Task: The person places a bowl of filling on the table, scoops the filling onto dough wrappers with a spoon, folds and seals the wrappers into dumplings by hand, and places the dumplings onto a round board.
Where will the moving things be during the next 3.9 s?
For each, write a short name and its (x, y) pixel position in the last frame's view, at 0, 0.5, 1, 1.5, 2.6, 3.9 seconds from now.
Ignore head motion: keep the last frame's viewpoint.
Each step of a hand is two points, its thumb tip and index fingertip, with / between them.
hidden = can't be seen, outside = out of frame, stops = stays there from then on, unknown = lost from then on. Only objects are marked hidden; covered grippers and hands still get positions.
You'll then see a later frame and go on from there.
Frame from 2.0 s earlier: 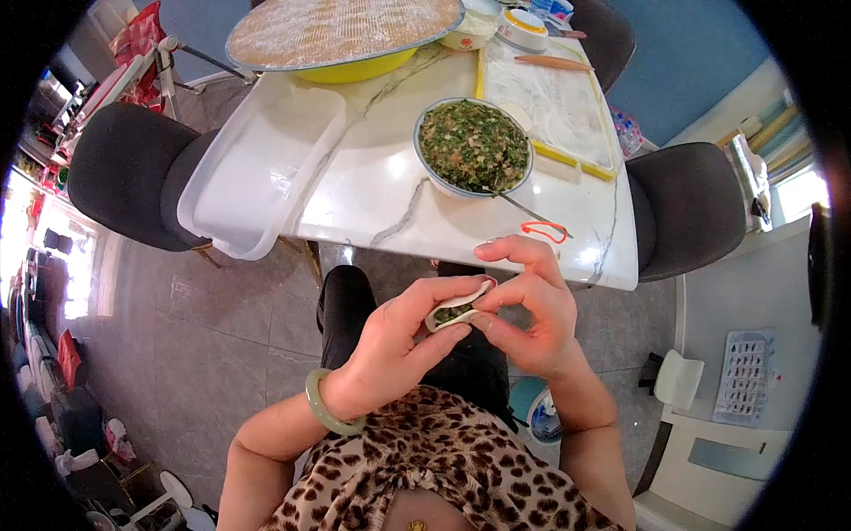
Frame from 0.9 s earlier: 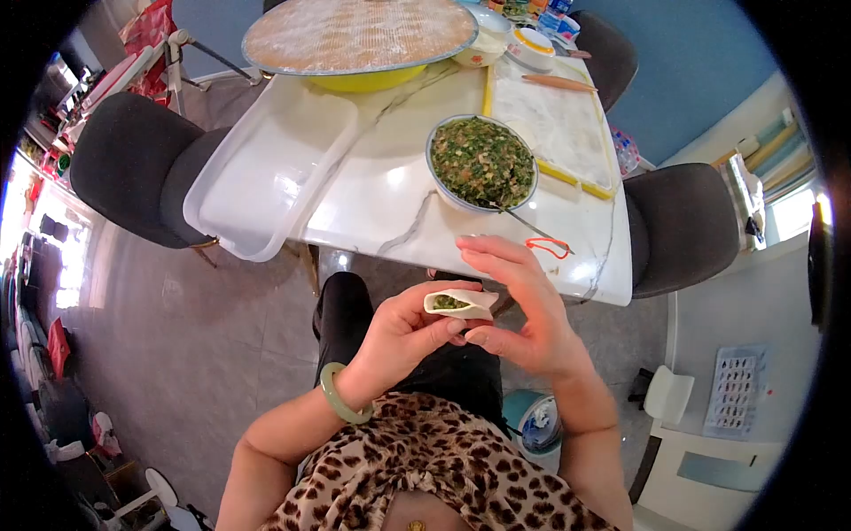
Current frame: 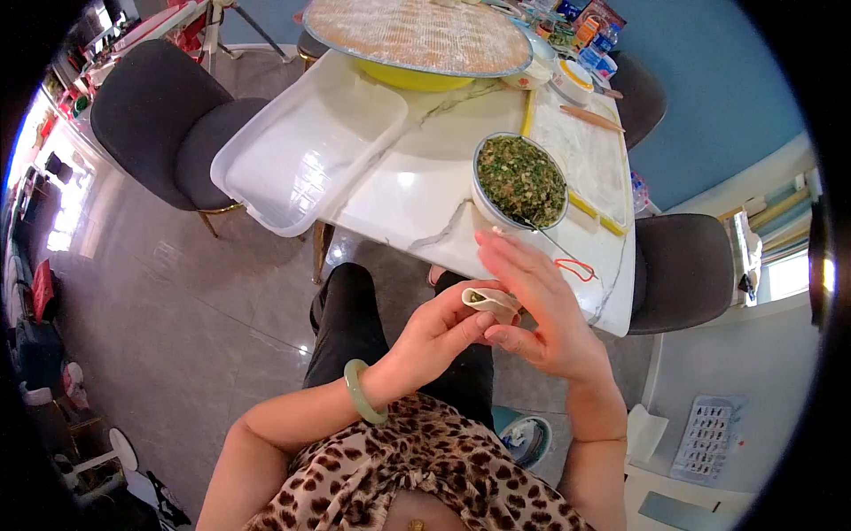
dumpling with green filling: (491, 303) (477, 303) (470, 308) hidden (476, 323) (455, 328)
left hand: (476, 292)/(492, 270) (465, 293)/(478, 277) (464, 300)/(477, 297) (457, 298)/(469, 297) (479, 313)/(467, 277) (468, 317)/(470, 278)
right hand: (474, 305)/(467, 259) (464, 288)/(464, 256) (455, 303)/(444, 263) (444, 294)/(434, 262) (488, 309)/(503, 260) (455, 319)/(458, 259)

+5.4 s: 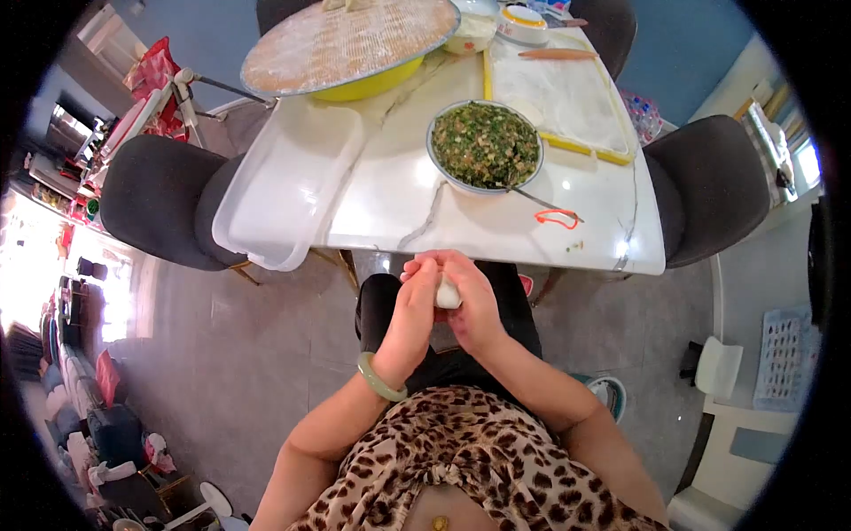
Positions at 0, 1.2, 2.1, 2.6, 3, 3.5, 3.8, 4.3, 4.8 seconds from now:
dumpling with green filling: (447, 293) hidden outside outside (361, 5) stops
round dough wrapper: (525, 113) (525, 113) (525, 113) (525, 113) (525, 113) (525, 113) (515, 115) (547, 84) (396, 198)
left hand: (413, 240)/(439, 252) (425, 267)/(440, 259) (389, 181)/(389, 172) (386, 179)/(386, 169) (379, 180)/(385, 177) (371, 173)/(377, 171) (374, 174)/(378, 171) (346, 146)/(365, 144) (338, 167)/(386, 138)
right hand: (443, 250)/(414, 242) (438, 267)/(432, 250) outside outside outside (500, 83)/(499, 82) (505, 88)/(505, 86) (536, 56)/(531, 49) (433, 98)/(427, 88)

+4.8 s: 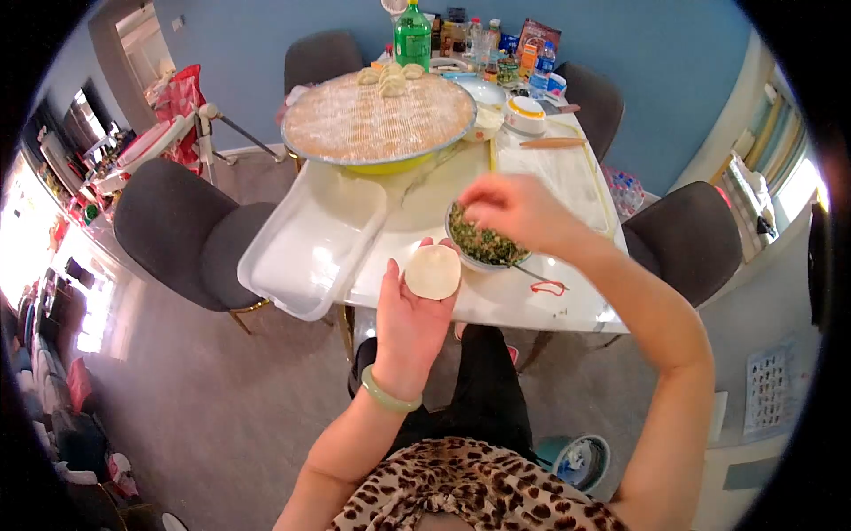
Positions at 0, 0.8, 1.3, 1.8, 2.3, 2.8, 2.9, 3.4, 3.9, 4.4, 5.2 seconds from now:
round dough wrapper: (432, 272) (465, 290) (497, 279) (497, 275) (491, 273) (487, 272) (486, 272) (485, 277) (480, 292) (467, 292) (468, 292)
metal spoon with orange loop: (535, 276) (552, 248) (549, 232) (548, 233) (541, 238) (539, 239) (538, 245) (538, 277) (529, 304) (517, 303) (513, 298)
left hand: (377, 240)/(418, 220) (436, 265)/(458, 263) (468, 256)/(498, 259) (473, 254)/(498, 255) (461, 249)/(490, 248) (460, 248)/(488, 245) (454, 245)/(487, 244) (454, 249)/(490, 253) (442, 260)/(482, 263) (431, 266)/(462, 265) (428, 266)/(465, 264)
right hand: (463, 191)/(456, 182) (535, 252)/(527, 230) (553, 243)/(545, 225) (546, 227)/(537, 229) (547, 214)/(531, 228) (551, 204)/(532, 220) (551, 213)/(532, 228) (553, 270)/(536, 266) (539, 297)/(524, 292) (525, 281)/(506, 289) (520, 279)/(503, 282)

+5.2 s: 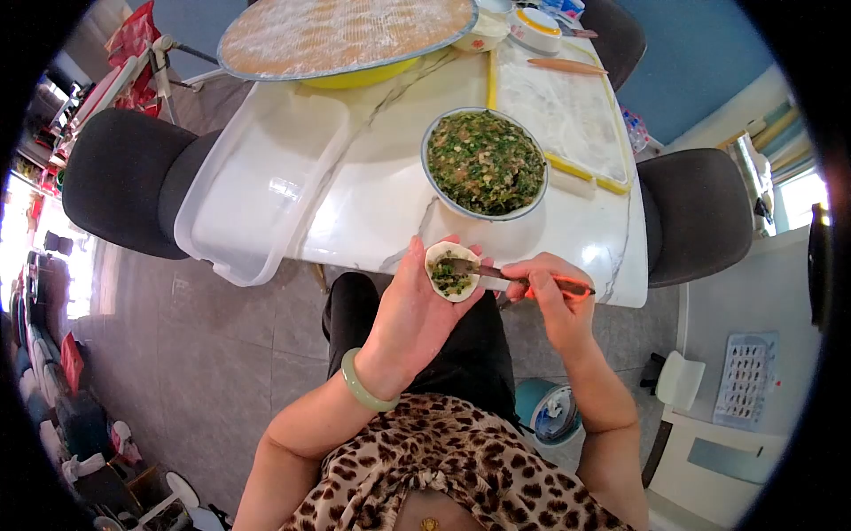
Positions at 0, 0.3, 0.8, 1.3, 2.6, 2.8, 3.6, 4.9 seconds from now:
metal spoon with orange loop: (512, 276) (509, 277) (565, 215) (559, 231) (502, 273) (510, 259) (555, 220) (488, 302)
left hand: (401, 219)/(451, 217) (396, 220)/(440, 218) (401, 216)/(454, 215) (394, 210)/(448, 206) (389, 219)/(428, 215) (388, 219)/(433, 214) (376, 215)/(440, 209) (394, 212)/(457, 207)
right hand: (524, 252)/(499, 249) (517, 244)/(492, 252) (609, 181)/(573, 186) (548, 220)/(539, 198) (518, 233)/(491, 243) (534, 215)/(507, 228) (555, 207)/(544, 192) (481, 322)/(476, 300)

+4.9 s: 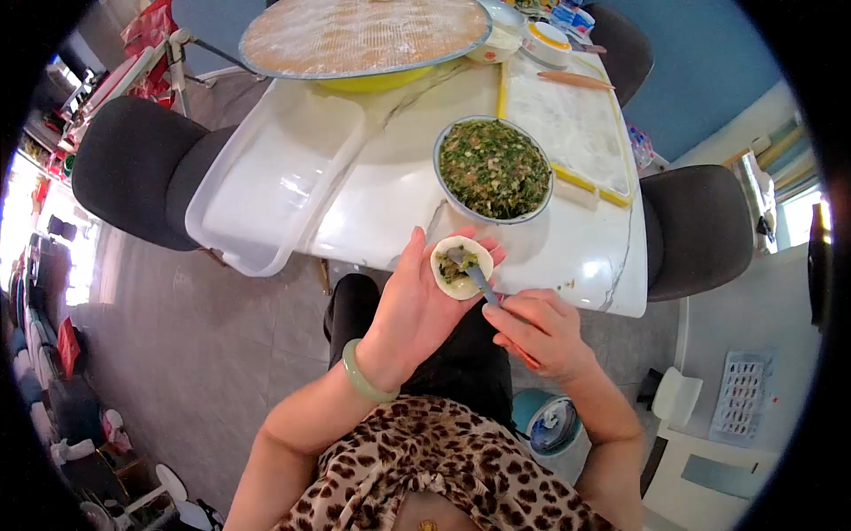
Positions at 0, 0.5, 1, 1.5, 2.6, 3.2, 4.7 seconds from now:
round dough wrapper: (460, 267) (452, 292) (457, 285) (449, 287) (448, 283) (444, 278) (443, 207)
metal spoon with orange loop: (491, 299) (483, 326) (522, 299) (507, 302) (485, 318) (517, 279) (500, 253)
left hand: (404, 208)/(465, 207) (390, 231)/(456, 229) (394, 230)/(456, 224) (382, 233)/(444, 222) (380, 228)/(442, 225) (377, 226)/(439, 214) (364, 151)/(430, 140)
right hand: (483, 319)/(480, 296) (480, 335)/(468, 321) (538, 299)/(520, 281) (531, 281)/(510, 274) (483, 332)/(474, 319) (542, 272)/(521, 253) (506, 280)/(498, 262)

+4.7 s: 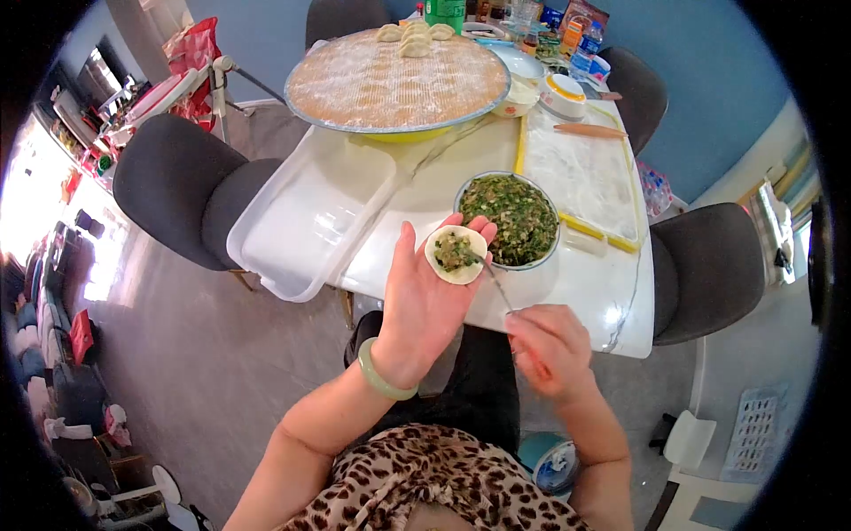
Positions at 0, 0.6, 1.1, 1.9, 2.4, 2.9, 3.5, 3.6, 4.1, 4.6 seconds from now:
round dough wrapper: (456, 254) (457, 267) (460, 277) (454, 280) (447, 290) (470, 323) (477, 350) (474, 358) (470, 370) (468, 368)
metal spoon with orange loop: (503, 295) (533, 288) (525, 286) (485, 310) (546, 261) (549, 273) stops
left hand: (393, 203)/(448, 195) (397, 214)/(458, 206) (401, 223)/(461, 214) (393, 224)/(454, 217) (389, 233)/(448, 226) (417, 265)/(477, 265) (472, 343)/(496, 306) (477, 369)/(496, 319) (475, 371)/(494, 320) (477, 372)/(488, 287)
right hand: (508, 318)/(500, 302) (558, 282)/(541, 267) (547, 279)/(529, 266) (494, 333)/(479, 317) (566, 236)/(554, 236) (546, 338)/(554, 310) (481, 348)/(493, 340) (481, 351)/(492, 341) (471, 357)/(477, 321) (480, 351)/(480, 334)

